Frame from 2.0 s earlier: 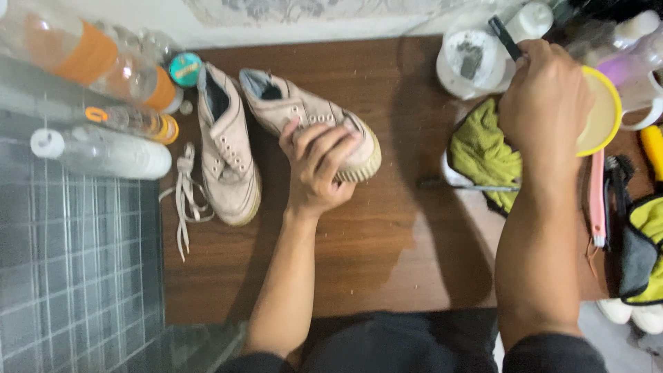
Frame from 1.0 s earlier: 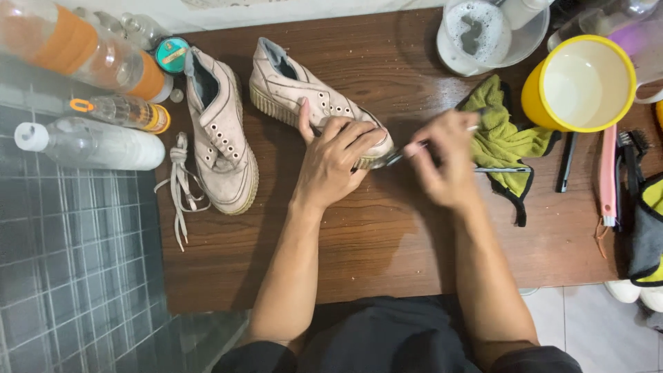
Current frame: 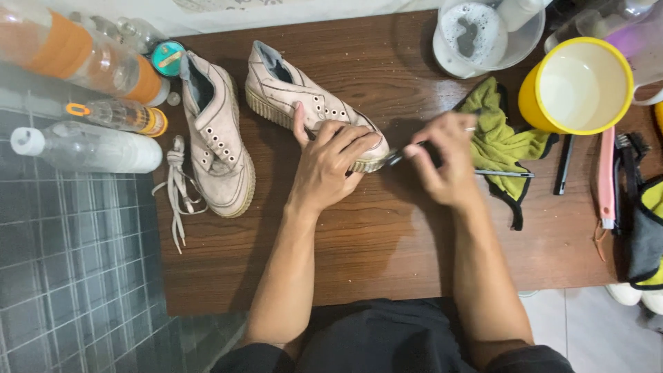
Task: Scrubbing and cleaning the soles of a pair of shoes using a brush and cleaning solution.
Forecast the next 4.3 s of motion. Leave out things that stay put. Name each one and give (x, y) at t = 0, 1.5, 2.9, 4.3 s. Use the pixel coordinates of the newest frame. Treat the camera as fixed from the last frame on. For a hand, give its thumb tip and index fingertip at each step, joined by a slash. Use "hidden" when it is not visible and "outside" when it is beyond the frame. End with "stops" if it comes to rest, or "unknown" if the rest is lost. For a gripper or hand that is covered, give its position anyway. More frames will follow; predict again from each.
pale pink sneaker with ribbed sole: (311, 109) (330, 157) (337, 150) (319, 159)
black cleaning brush: (427, 147) (452, 137) (465, 148) (426, 153)
left hand: (362, 159)/(378, 136) (381, 181)/(333, 141) (391, 192)/(378, 123) (362, 199)/(371, 158)
right hand: (407, 149)/(414, 145) (435, 132)/(434, 144) (432, 144)/(446, 167) (386, 159)/(409, 179)

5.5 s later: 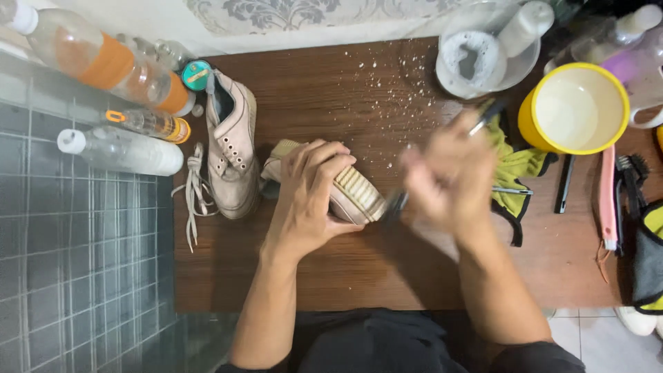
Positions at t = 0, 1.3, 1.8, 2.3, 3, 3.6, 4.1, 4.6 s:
pale pink sneaker with ribbed sole: (329, 183) (343, 205) (343, 211) (342, 213) (357, 213) (351, 211) (347, 209) (342, 207)
black cleaning brush: (443, 161) (420, 173) (430, 175) (450, 159) (452, 132) (436, 154) (434, 134) (430, 133)
left hand: (368, 225)/(354, 161) (381, 242)/(340, 173) (381, 235)/(336, 176) (385, 234)/(350, 182) (392, 235)/(346, 175) (389, 230)/(335, 177) (383, 218)/(327, 166) (379, 217)/(320, 164)
right hand: (408, 148)/(427, 187) (377, 171)/(403, 212) (396, 166)/(420, 212) (409, 156)/(440, 192) (415, 132)/(439, 167) (413, 140)/(436, 182) (398, 126)/(424, 164) (390, 125)/(416, 166)

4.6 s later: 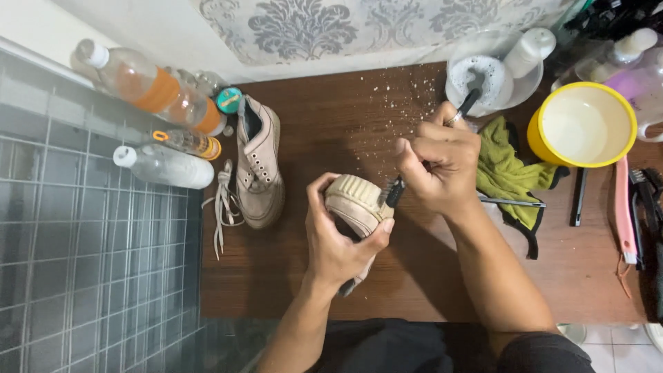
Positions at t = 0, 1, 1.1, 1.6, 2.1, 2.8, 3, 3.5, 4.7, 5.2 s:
pale pink sneaker with ribbed sole: (355, 216) (350, 215) (350, 215) (343, 219) (342, 217) (348, 217) (346, 215) (351, 218) (357, 216) (323, 221)
black cleaning brush: (433, 148) (419, 166) (417, 166) (412, 159) (414, 149) (427, 147) (418, 152) (425, 147) (434, 135) (521, 108)
left hand: (388, 224)/(335, 177) (387, 237)/(333, 179) (382, 231)/(328, 178) (375, 229)/(323, 183) (372, 223)/(319, 177) (377, 221)/(324, 177) (378, 223)/(326, 178) (382, 225)/(328, 179) (390, 237)/(335, 179) (331, 241)/(320, 176)
right hand: (397, 141)/(422, 178) (387, 161)/(412, 199) (386, 163)/(414, 199) (384, 156)/(409, 189) (385, 144)/(407, 177) (394, 141)/(417, 178) (389, 149)/(412, 185) (393, 141)/(418, 177) (400, 125)/(427, 163) (516, 123)/(510, 85)

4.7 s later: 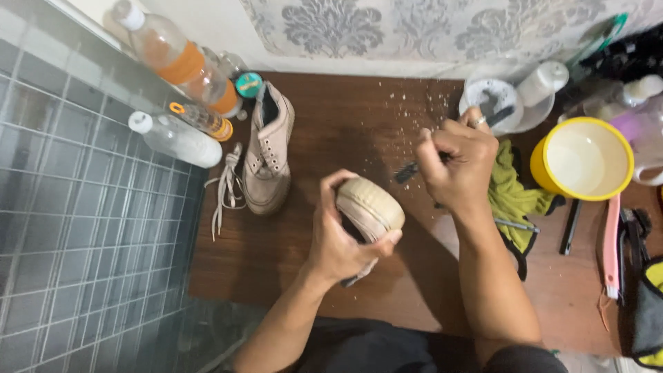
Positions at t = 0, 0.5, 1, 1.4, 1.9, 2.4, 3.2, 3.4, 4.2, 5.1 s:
pale pink sneaker with ribbed sole: (367, 212) (335, 211) (329, 214) (324, 214) (342, 204) (369, 212) (380, 222) (369, 220) (340, 220) (355, 201)
black cleaning brush: (454, 143) (535, 133) (502, 114) stops
olive green cloth with black trim: (512, 197) (512, 197) (482, 177) (484, 183) (530, 200) (425, 238) (441, 281) (402, 285) (395, 229) (378, 222)
left hand: (396, 237)/(350, 174) (341, 231)/(338, 168) (328, 233)/(313, 167) (342, 240)/(314, 171) (371, 228)/(333, 168) (388, 247)/(394, 200) (390, 271)/(386, 205) (401, 281)/(397, 212) (367, 255)/(350, 186) (380, 235)/(352, 174)
right hand: (421, 131)/(440, 171) (526, 147)/(525, 110) (490, 190)/(509, 175) (507, 187)/(520, 180) (584, 238)/(600, 220) (411, 271)/(440, 239) (523, 279)/(452, 258) (478, 279)/(429, 236) (411, 202)/(437, 170) (395, 178)/(397, 185)

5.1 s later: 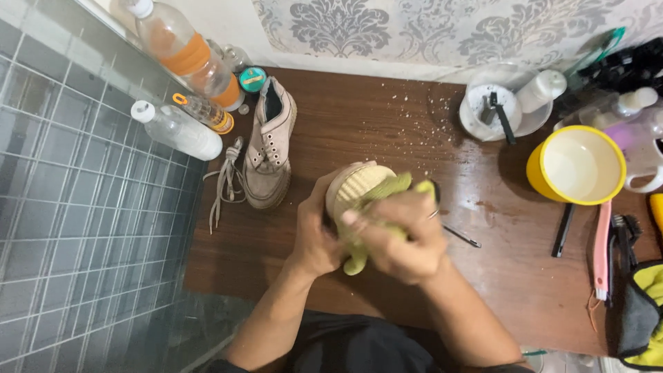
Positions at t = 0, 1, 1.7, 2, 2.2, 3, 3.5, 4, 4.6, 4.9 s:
pale pink sneaker with ribbed sole: (358, 197) (329, 164) (340, 164) (340, 163) (343, 161) (318, 168) (331, 170) (345, 171) (337, 171) (333, 170)
olive green cloth with black trim: (385, 216) (378, 178) (374, 162) (376, 163) (366, 175) (518, 225) stops
slim black cleaning brush: (450, 230) (450, 230) (450, 230) (450, 230) (450, 230) (432, 218) (404, 185) (390, 182) (419, 155) (413, 161)
left hand: (382, 230)/(356, 170) (333, 172)/(312, 128) (358, 181)/(326, 123) (361, 180)/(330, 121) (361, 192)/(328, 120) (290, 161)/(289, 117) (284, 151)/(321, 123) (316, 164)/(350, 134) (289, 150)/(330, 124) (283, 149)/(323, 125)
right hand: (400, 175)/(401, 182) (381, 191)/(402, 166) (378, 150)/(378, 149) (383, 150)/(378, 150) (366, 171)/(361, 172) (440, 233)/(443, 211) (402, 190)/(416, 192) (369, 192)/(405, 184) (401, 153)/(413, 151) (402, 165)/(416, 157)

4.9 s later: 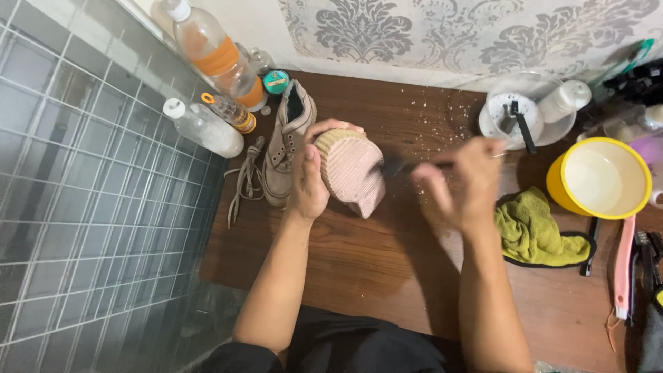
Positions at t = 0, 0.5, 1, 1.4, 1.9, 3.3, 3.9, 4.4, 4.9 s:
pale pink sneaker with ribbed sole: (350, 170) (349, 168) (350, 168) (347, 169) (375, 209) (365, 195) (402, 174) (386, 151) (386, 111)
slim black cleaning brush: (430, 164) (417, 171) (425, 167) (402, 186) (468, 198) (486, 251) (479, 257) (438, 249) (390, 250)
left hand: (303, 147)/(343, 126) (299, 143)/(339, 122) (302, 143)/(342, 124) (297, 144)/(339, 125) (400, 258)/(385, 174) (302, 223)/(291, 148) (301, 169)/(337, 150) (373, 124)/(354, 118) (371, 91)/(341, 75)
right hand: (418, 168)/(432, 161) (402, 178)/(415, 170) (408, 172)/(420, 166) (384, 197)/(394, 190) (461, 198)/(457, 200) (443, 231)/(432, 207) (433, 231)/(469, 190) (415, 221)/(445, 187) (380, 266)/(382, 248)

